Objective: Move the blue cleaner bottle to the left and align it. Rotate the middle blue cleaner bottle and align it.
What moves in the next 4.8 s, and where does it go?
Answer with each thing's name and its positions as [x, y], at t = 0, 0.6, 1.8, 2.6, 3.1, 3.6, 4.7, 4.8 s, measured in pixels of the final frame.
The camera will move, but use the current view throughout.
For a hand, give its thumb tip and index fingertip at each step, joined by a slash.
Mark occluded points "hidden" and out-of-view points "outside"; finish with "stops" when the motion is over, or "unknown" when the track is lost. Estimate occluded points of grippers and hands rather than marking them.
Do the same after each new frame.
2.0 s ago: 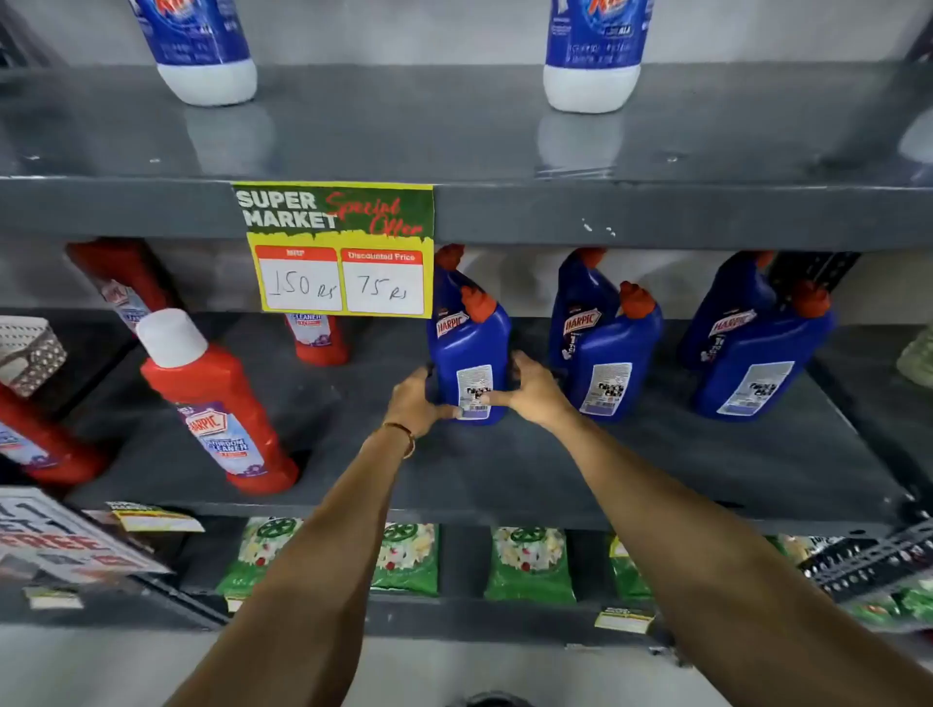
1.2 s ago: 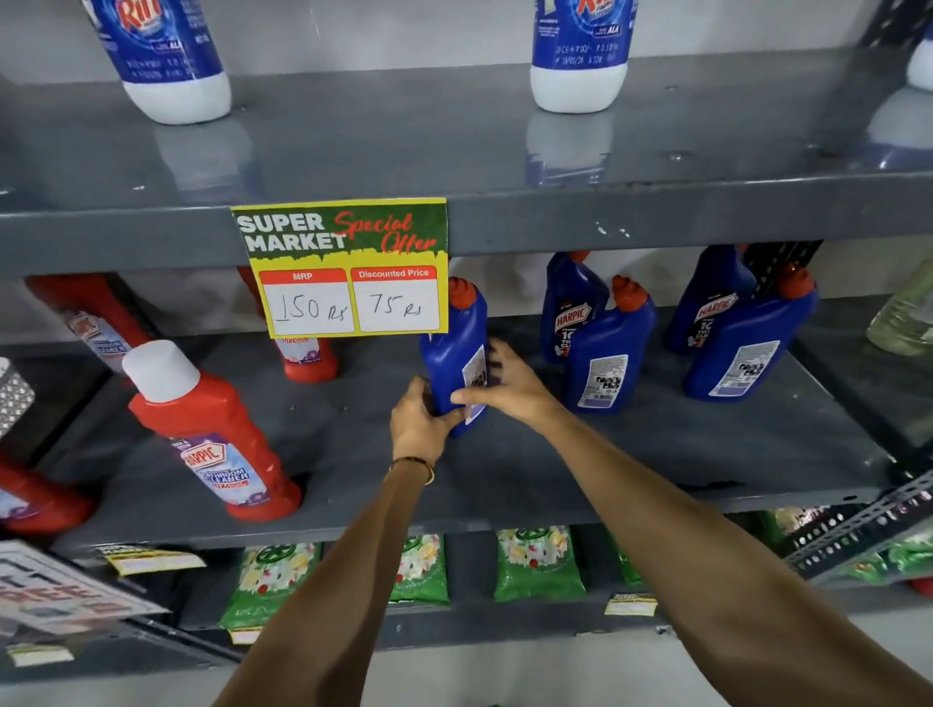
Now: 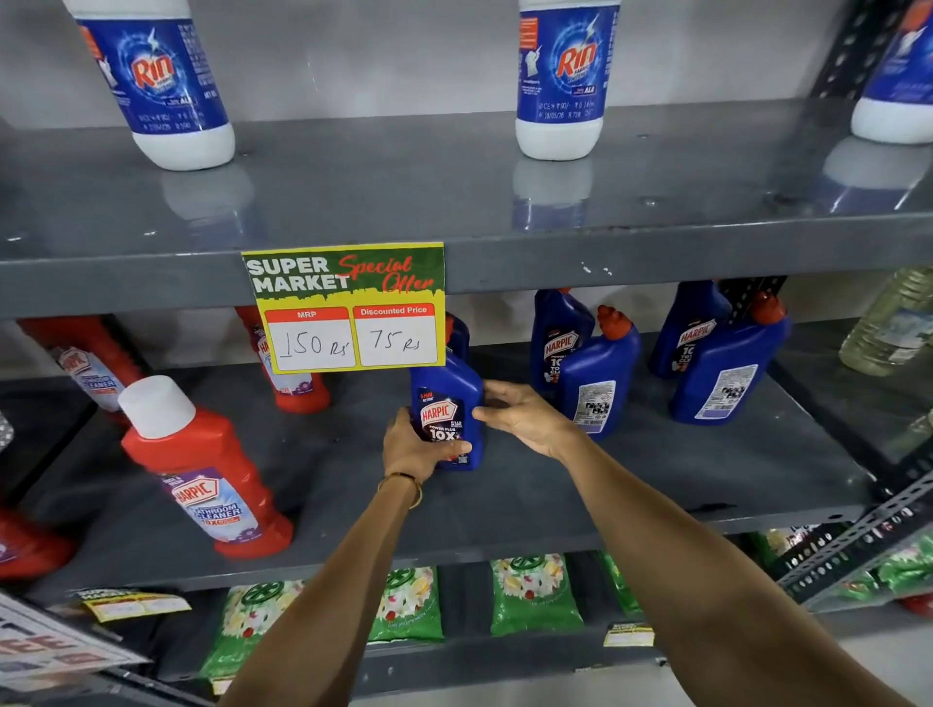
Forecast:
blue Harpic cleaner bottle with red cap: [598, 379] [598, 379] [598, 375] [615, 363] [623, 381] [602, 382] [579, 383] [579, 383]
left hand: [473, 447]/[429, 417] [470, 455]/[418, 440] [593, 428]/[562, 390] [613, 414]/[579, 395] [615, 447]/[618, 407] [619, 433]/[579, 404] [657, 451]/[617, 441] [680, 444]/[639, 433]
right hand: [475, 416]/[463, 390] [483, 424]/[478, 398] [613, 418]/[614, 383] [593, 397]/[604, 355] [627, 400]/[606, 373] [618, 400]/[603, 373] [708, 429]/[717, 414] [733, 424]/[745, 410]

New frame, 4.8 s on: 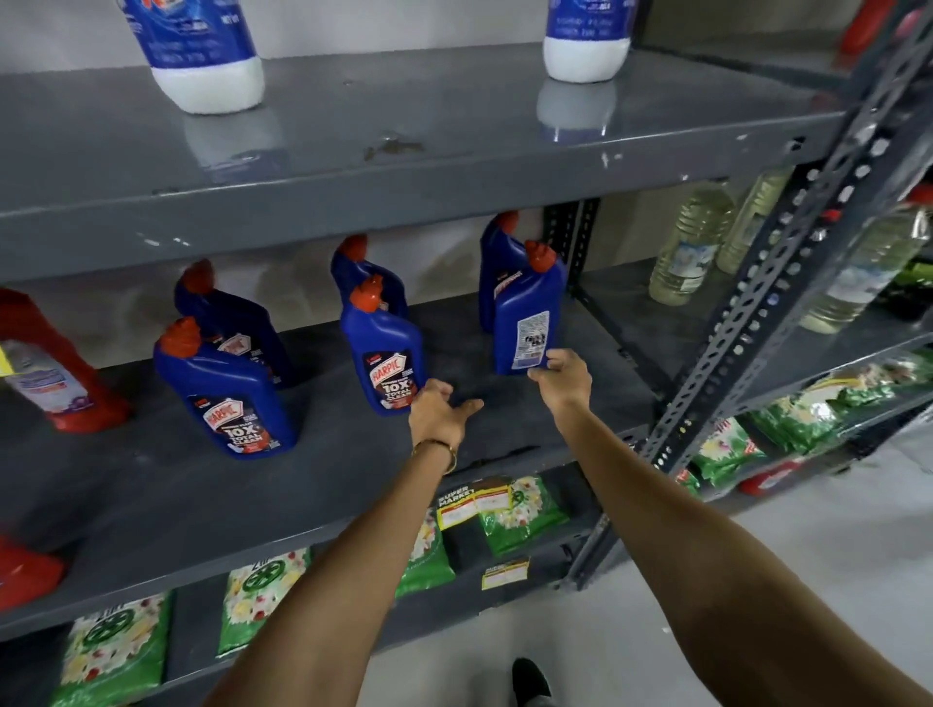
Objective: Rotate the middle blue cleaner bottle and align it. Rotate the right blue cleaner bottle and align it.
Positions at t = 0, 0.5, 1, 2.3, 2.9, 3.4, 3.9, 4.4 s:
blue Harpic cleaner bottle with red cap: [526, 313] [534, 308] [540, 298] [541, 308] [539, 312] [537, 315] [541, 320] [564, 356]
left hand: [483, 398]/[452, 393] [526, 357]/[497, 332] [544, 341]/[516, 329] [544, 355]/[509, 345] [544, 357]/[506, 347] [530, 369]/[508, 360] [535, 367]/[511, 360] [555, 407]/[530, 394]
right hand: [532, 370]/[547, 355] [534, 341]/[541, 319] [526, 328]/[527, 296] [563, 312]/[549, 294] [561, 322]/[549, 317] [554, 362]/[550, 341] [556, 365]/[555, 345] [578, 403]/[574, 383]

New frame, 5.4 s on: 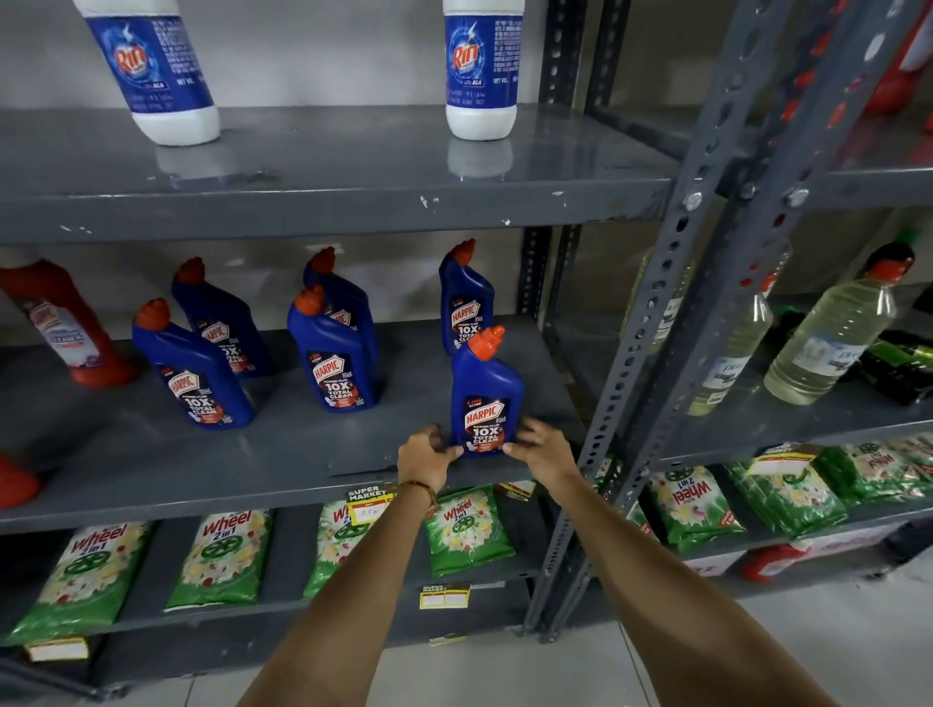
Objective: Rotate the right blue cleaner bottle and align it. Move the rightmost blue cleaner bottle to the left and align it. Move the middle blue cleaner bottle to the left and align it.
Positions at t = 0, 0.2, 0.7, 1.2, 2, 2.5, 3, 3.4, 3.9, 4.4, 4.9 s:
blue Harpic cleaner bottle with red cap: [331, 356] [331, 356] [331, 356] [331, 356] [330, 367] [324, 400] [323, 407] stops
left hand: [463, 448]/[441, 431] [435, 443]/[415, 432] [327, 441]/[314, 429] [294, 404]/[283, 397] [313, 403]/[313, 393] [305, 438]/[303, 424] [302, 445]/[301, 426] [301, 448]/[298, 428] [242, 463]/[241, 441] [130, 450]/[130, 430] [159, 404]/[152, 383]
right hand: [498, 453]/[520, 424] [497, 453]/[520, 430] [447, 461]/[470, 457] [355, 408]/[383, 390] [355, 399]/[369, 382] [352, 435]/[362, 412] [350, 441]/[360, 420] [349, 446]/[362, 422] [346, 471]/[370, 453] [217, 468]/[251, 454] [207, 403]/[253, 384]

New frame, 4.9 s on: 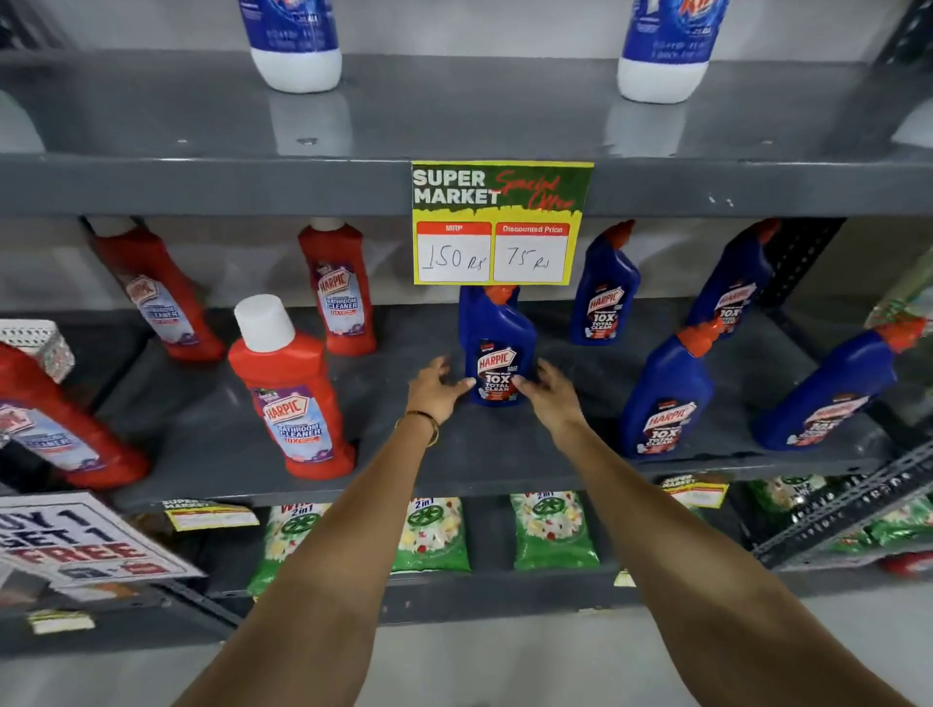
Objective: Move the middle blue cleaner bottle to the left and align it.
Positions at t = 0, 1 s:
blue Harpic cleaner bottle with red cap: [497, 347] [505, 391]
left hand: [475, 380]/[445, 357] [484, 418]/[470, 408]
right hand: [512, 380]/[536, 361] [529, 415]/[534, 403]

